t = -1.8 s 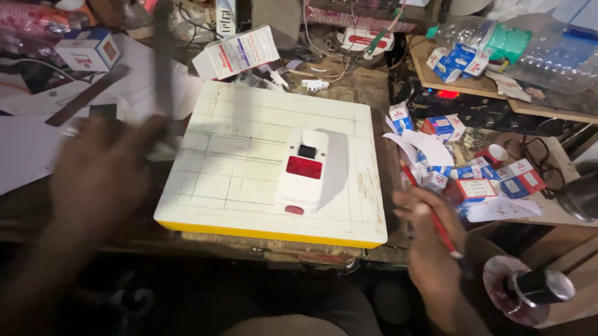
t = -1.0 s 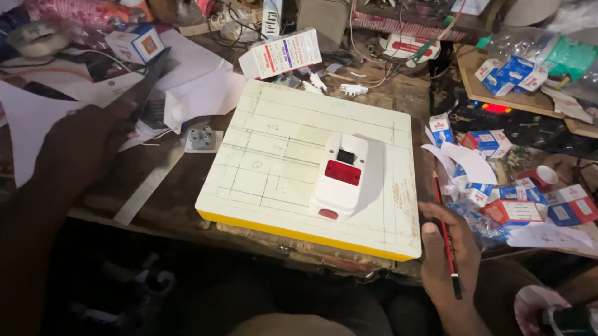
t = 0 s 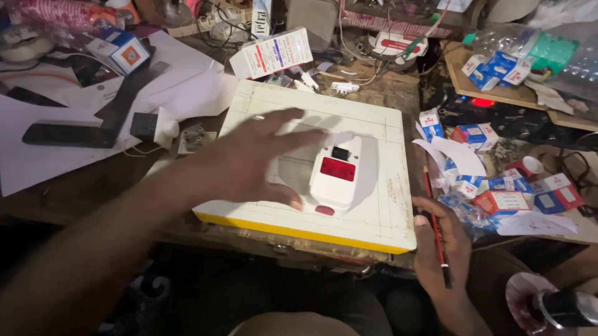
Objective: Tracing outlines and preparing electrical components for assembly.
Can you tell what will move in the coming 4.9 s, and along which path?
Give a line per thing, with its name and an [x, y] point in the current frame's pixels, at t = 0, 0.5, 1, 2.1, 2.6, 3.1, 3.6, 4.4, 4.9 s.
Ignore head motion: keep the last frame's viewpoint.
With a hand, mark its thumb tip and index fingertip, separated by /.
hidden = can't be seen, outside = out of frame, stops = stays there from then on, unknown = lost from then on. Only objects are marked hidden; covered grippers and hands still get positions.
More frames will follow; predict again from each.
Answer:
white switch unit with red panel: [337, 172] [360, 169] [360, 176] stops
left hand: [297, 209]/[321, 132] [349, 220]/[364, 144] [343, 221]/[358, 151] [336, 221]/[353, 150] [334, 221]/[354, 149] [335, 222]/[353, 151] [334, 221]/[352, 151] [335, 225]/[357, 148] [340, 219]/[357, 144]

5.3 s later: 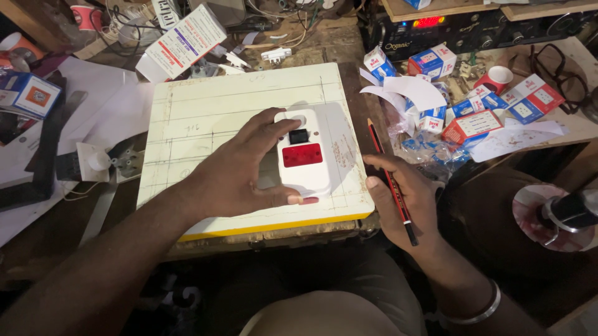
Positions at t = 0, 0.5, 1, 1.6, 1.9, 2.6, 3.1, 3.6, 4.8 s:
red and black pencil: [392, 183] [392, 183] [392, 182] [393, 181] [393, 181] [399, 181] [418, 197] [377, 243] [384, 263]
white switch unit with red panel: [302, 156] [301, 156] [302, 155] [303, 155] [303, 155] [314, 156] [313, 159] [317, 162] [304, 177]
left hand: [297, 204]/[293, 119] [297, 203]/[294, 119] [296, 204]/[294, 119] [312, 184]/[296, 107] [310, 184]/[292, 122] [316, 196]/[285, 147] [315, 187]/[323, 143] [314, 185]/[366, 136] [303, 194]/[338, 132]
right hand: [369, 180]/[369, 160] [369, 180]/[369, 159] [369, 179]/[370, 159] [370, 179]/[370, 159] [371, 178]/[369, 159] [379, 177]/[378, 159] [414, 198]/[399, 185] [358, 237]/[355, 226] [347, 235]/[341, 226]

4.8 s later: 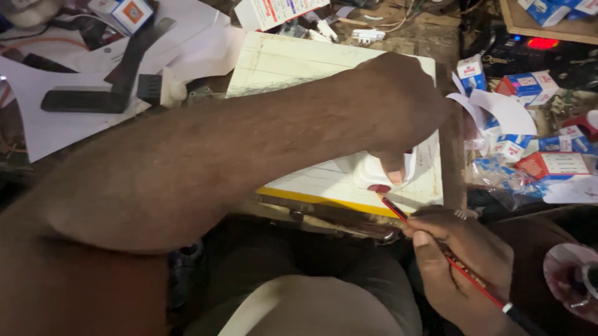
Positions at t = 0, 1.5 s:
left hand: [382, 178]/[434, 127] [385, 177]/[391, 134]

